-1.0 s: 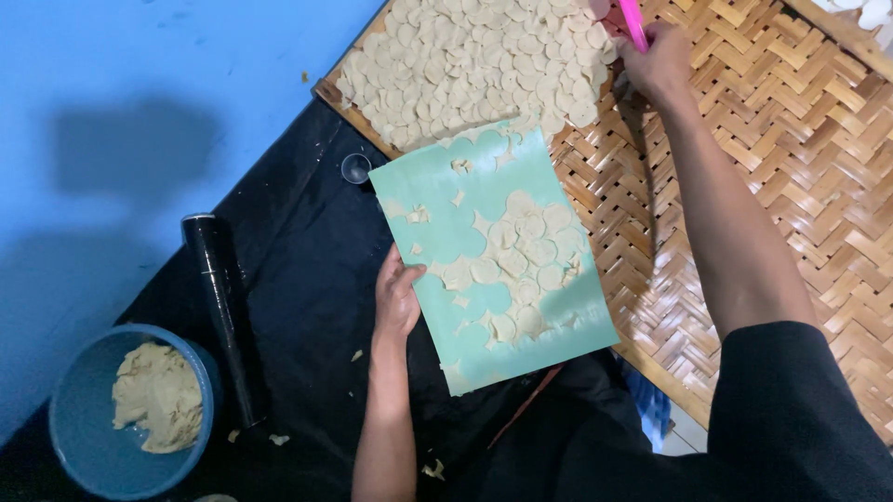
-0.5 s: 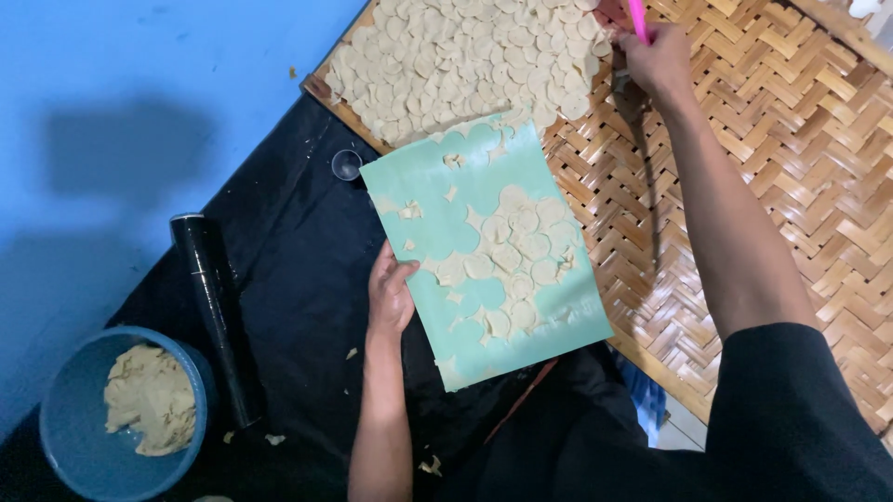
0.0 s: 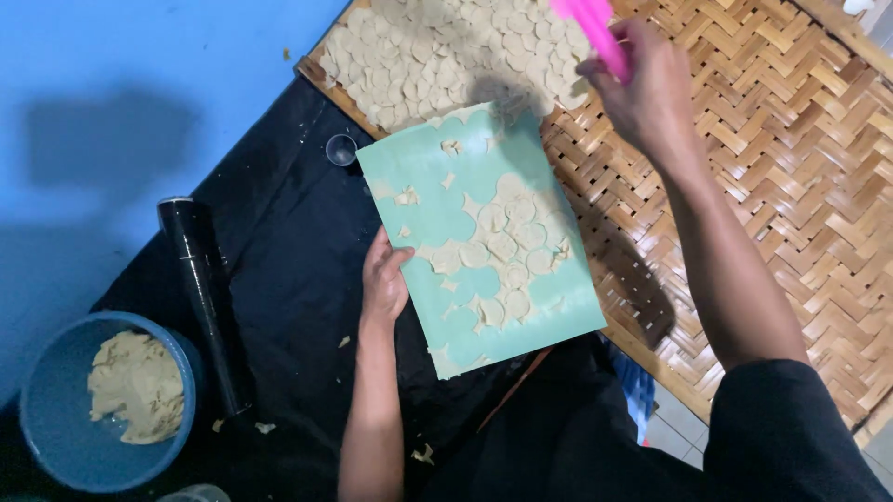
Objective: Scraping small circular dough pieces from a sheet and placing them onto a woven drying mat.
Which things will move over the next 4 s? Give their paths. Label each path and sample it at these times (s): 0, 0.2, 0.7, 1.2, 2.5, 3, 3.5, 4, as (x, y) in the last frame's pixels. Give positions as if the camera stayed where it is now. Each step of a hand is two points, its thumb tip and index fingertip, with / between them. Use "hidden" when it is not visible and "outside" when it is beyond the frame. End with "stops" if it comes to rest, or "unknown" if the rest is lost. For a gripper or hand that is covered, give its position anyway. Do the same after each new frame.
pink plastic spatula: (592, 22) (463, 62) (429, 114) (569, 208) (472, 140) (481, 132) (573, 60) (613, 25)
small round dough piece: (511, 187) (511, 187) (511, 187) (511, 187) hidden (509, 181) (577, 131) (587, 83)
right hand: (598, 64)/(601, 44) (501, 115)/(505, 104) (457, 160)/(472, 142) (598, 244)/(602, 228) (506, 181)/(515, 171) (521, 176)/(519, 162) (585, 119)/(591, 111) (595, 72)/(604, 63)

